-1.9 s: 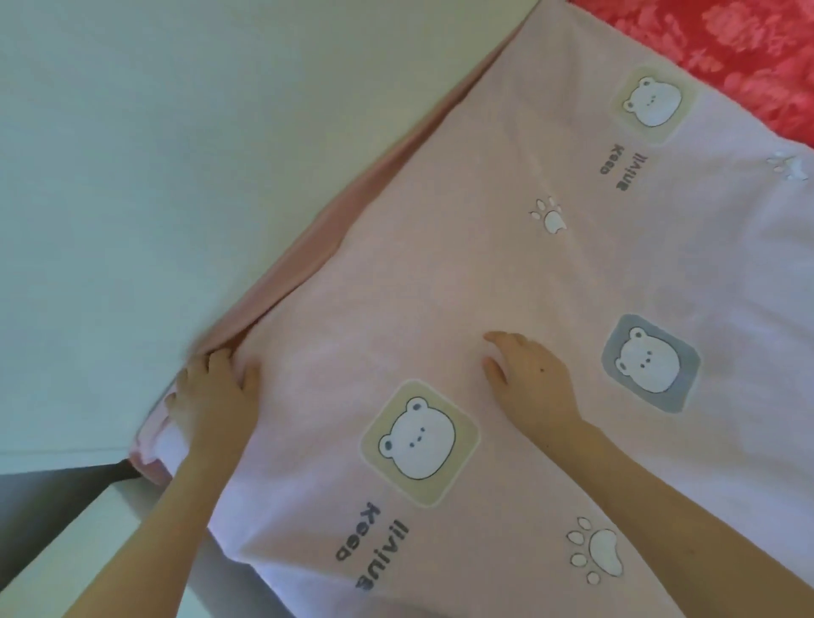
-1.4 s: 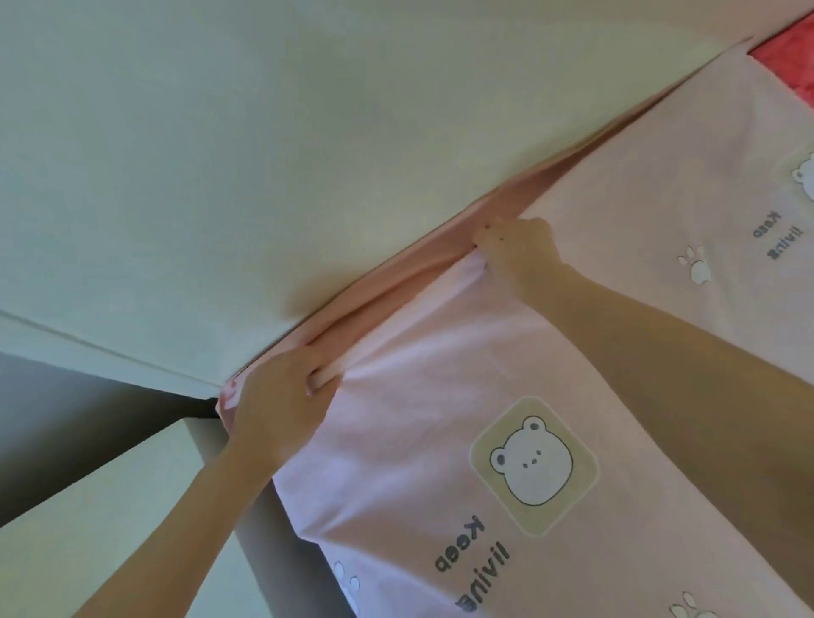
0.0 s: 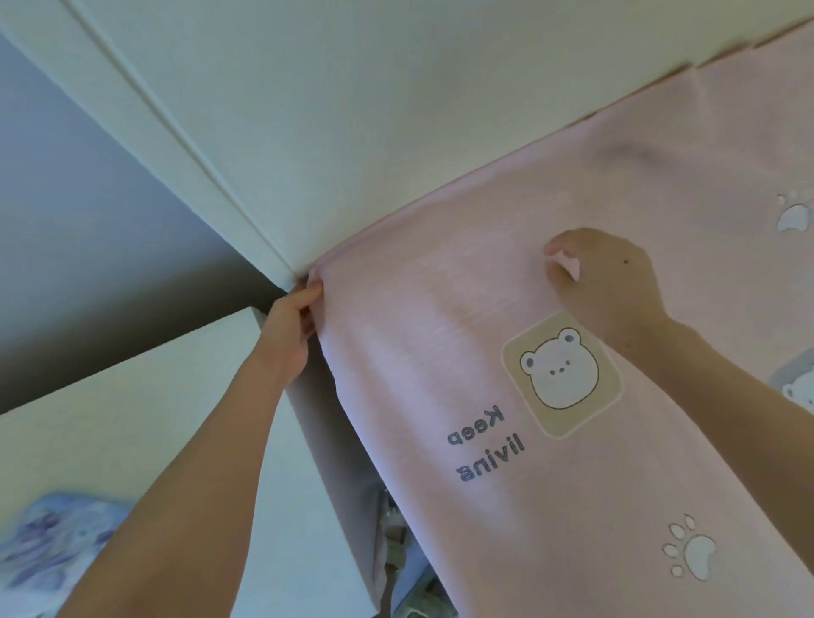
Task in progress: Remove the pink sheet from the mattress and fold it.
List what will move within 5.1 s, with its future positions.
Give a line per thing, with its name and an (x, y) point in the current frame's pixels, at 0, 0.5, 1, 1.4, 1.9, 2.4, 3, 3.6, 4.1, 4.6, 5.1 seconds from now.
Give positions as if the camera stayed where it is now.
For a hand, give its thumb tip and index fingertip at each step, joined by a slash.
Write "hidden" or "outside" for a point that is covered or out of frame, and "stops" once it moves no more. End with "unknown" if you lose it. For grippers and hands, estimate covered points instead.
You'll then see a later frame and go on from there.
pink sheet with bear print: (572, 370) (593, 325) (665, 555) outside hidden hidden hidden hidden hidden hidden hidden
left hand: (323, 283)/(322, 276) (344, 343)/(340, 355) (301, 463)/(265, 481) outside unknown
right hand: (555, 257)/(547, 248) (382, 348)/(348, 296) (546, 366)/(537, 375) (569, 460)/(578, 394) unknown

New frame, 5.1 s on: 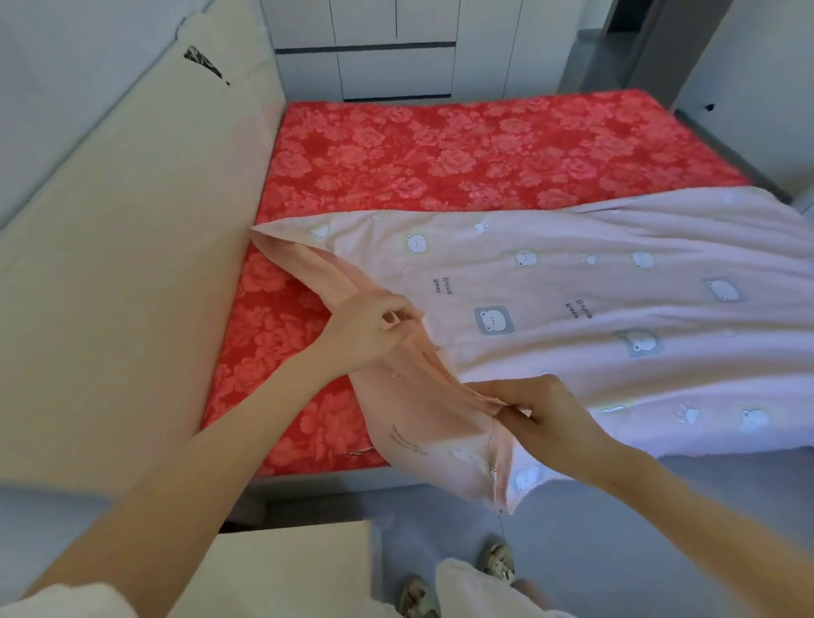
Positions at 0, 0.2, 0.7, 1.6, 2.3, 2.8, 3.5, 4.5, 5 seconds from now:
pink sheet with bear print: (560, 331) (608, 314) (676, 289) (700, 189) (628, 244) (607, 264) (659, 267) outside outside
left hand: (410, 323)/(418, 323) (472, 347)/(501, 348) (570, 313)/(572, 309) (673, 248)/(663, 258) (599, 259)/(581, 237) (546, 264)/(544, 264) (585, 224)/(579, 234) outside outside
right hand: (486, 397)/(448, 381) (577, 402)/(528, 374) (734, 344)/(710, 328) outside outside outside outside outside outside

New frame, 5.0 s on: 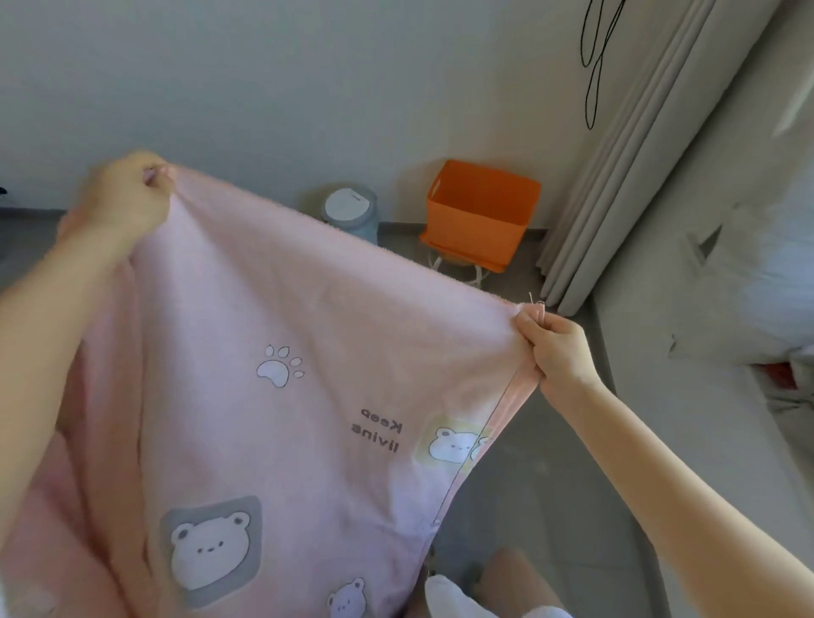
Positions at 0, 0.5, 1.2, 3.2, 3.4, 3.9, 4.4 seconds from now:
pink sheet with bear print: (280, 408) (332, 331) (328, 293) (368, 319) (369, 315) (401, 339) (394, 364)
left hand: (165, 176)/(168, 176) (253, 277)/(255, 284) (410, 290)/(405, 297) (335, 282)/(324, 271) (427, 295)/(419, 292) (407, 311)/(405, 321) (410, 319)/(407, 326)
right hand: (514, 318)/(514, 337) (463, 276)/(462, 281) (414, 282)/(414, 277) (470, 297)/(470, 296) (442, 294)/(443, 288) (448, 348)/(450, 346) (444, 377)/(446, 377)

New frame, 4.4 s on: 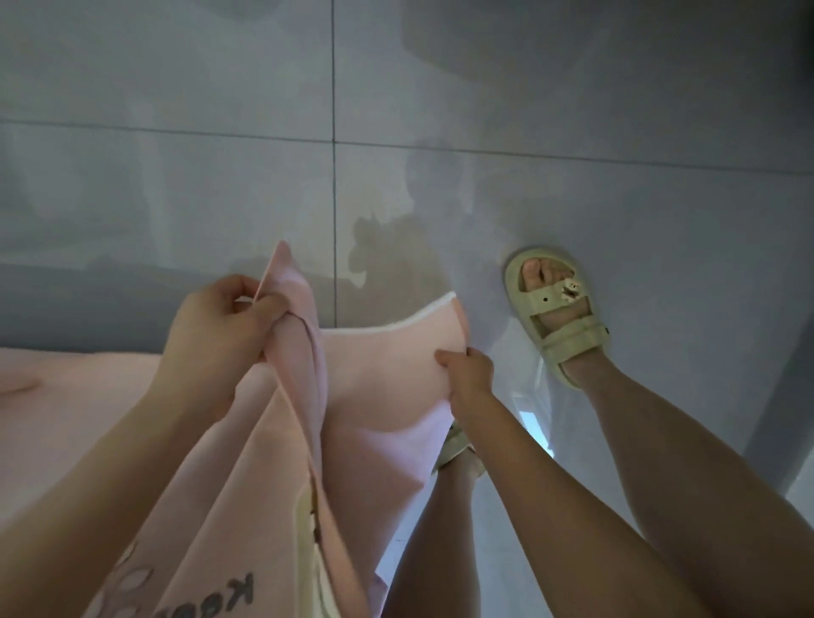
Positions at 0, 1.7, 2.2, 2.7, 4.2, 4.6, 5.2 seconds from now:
pink sheet with bear print: (254, 471) hidden (209, 450) outside hidden hidden hidden
right hand: (433, 361)/(438, 354) outside/(196, 517) (394, 360)/(392, 377) (450, 309)/(471, 325) unknown

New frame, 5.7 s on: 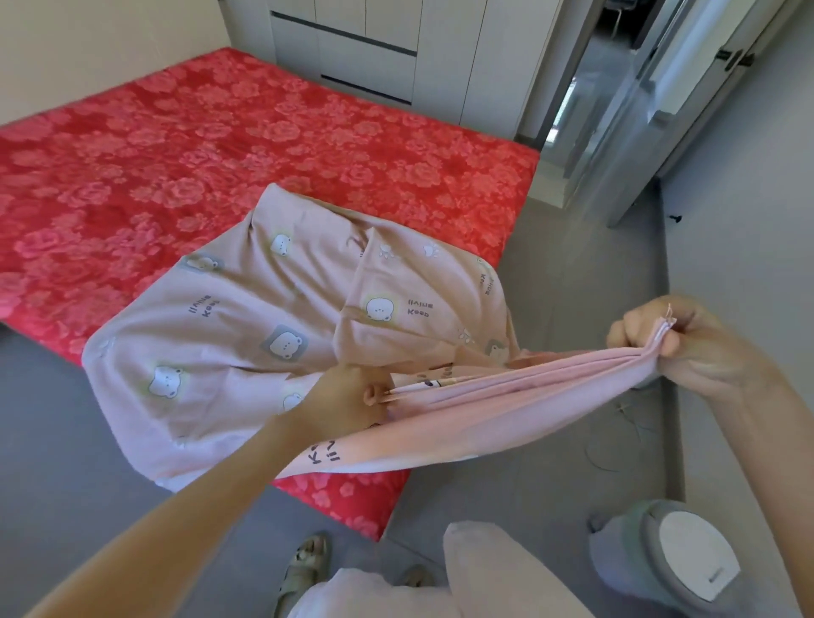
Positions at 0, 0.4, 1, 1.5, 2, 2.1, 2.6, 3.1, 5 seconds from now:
pink sheet with bear print: (318, 344) (345, 349) (336, 337) (355, 326) (366, 318) (368, 316) (374, 323) (382, 335) (395, 340)
left hand: (380, 404)/(386, 403) (291, 368)/(298, 366) (337, 379)/(360, 386) (396, 400)/(411, 391) (492, 384)/(494, 381) (491, 388)/(492, 383) (450, 384)/(441, 387) (434, 371)/(454, 382) (433, 399)/(425, 415)
right hand: (649, 322)/(640, 336) (636, 367)/(631, 384) (644, 353)/(624, 346) (656, 338)/(639, 351) (657, 328)/(643, 344) (661, 328)/(647, 344) (664, 335)/(650, 346) (685, 330)/(667, 339) (705, 355)/(674, 355)

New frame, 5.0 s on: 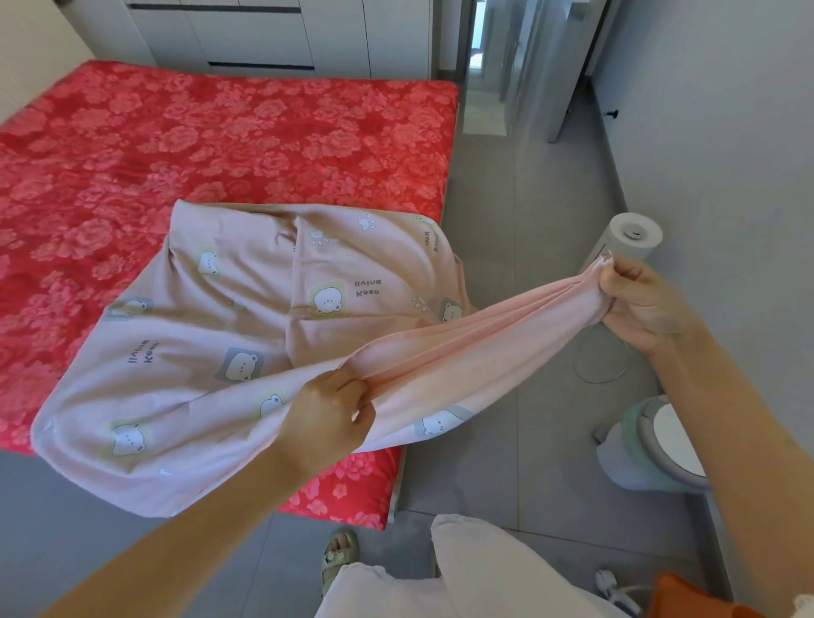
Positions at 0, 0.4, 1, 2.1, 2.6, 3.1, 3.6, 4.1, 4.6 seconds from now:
pink sheet with bear print: (286, 350) (301, 350) (330, 345) (275, 341) (194, 335) (79, 316) (107, 327) (140, 335) (130, 328)
left hand: (360, 394)/(358, 412) (375, 397)/(382, 392) (401, 399)/(400, 402) (399, 400)/(396, 417) (275, 381)/(275, 395) (217, 287)/(212, 292) (49, 291)/(66, 289) (180, 361)/(167, 352) (233, 384)/(227, 392)
right hand: (610, 270)/(587, 276) (606, 351)/(598, 364) (608, 384)/(598, 388) (368, 423)/(358, 397) (318, 348)/(372, 347) (256, 244)/(316, 255) (272, 244)/(336, 261) (359, 231)/(367, 248) (358, 196)/(371, 213)

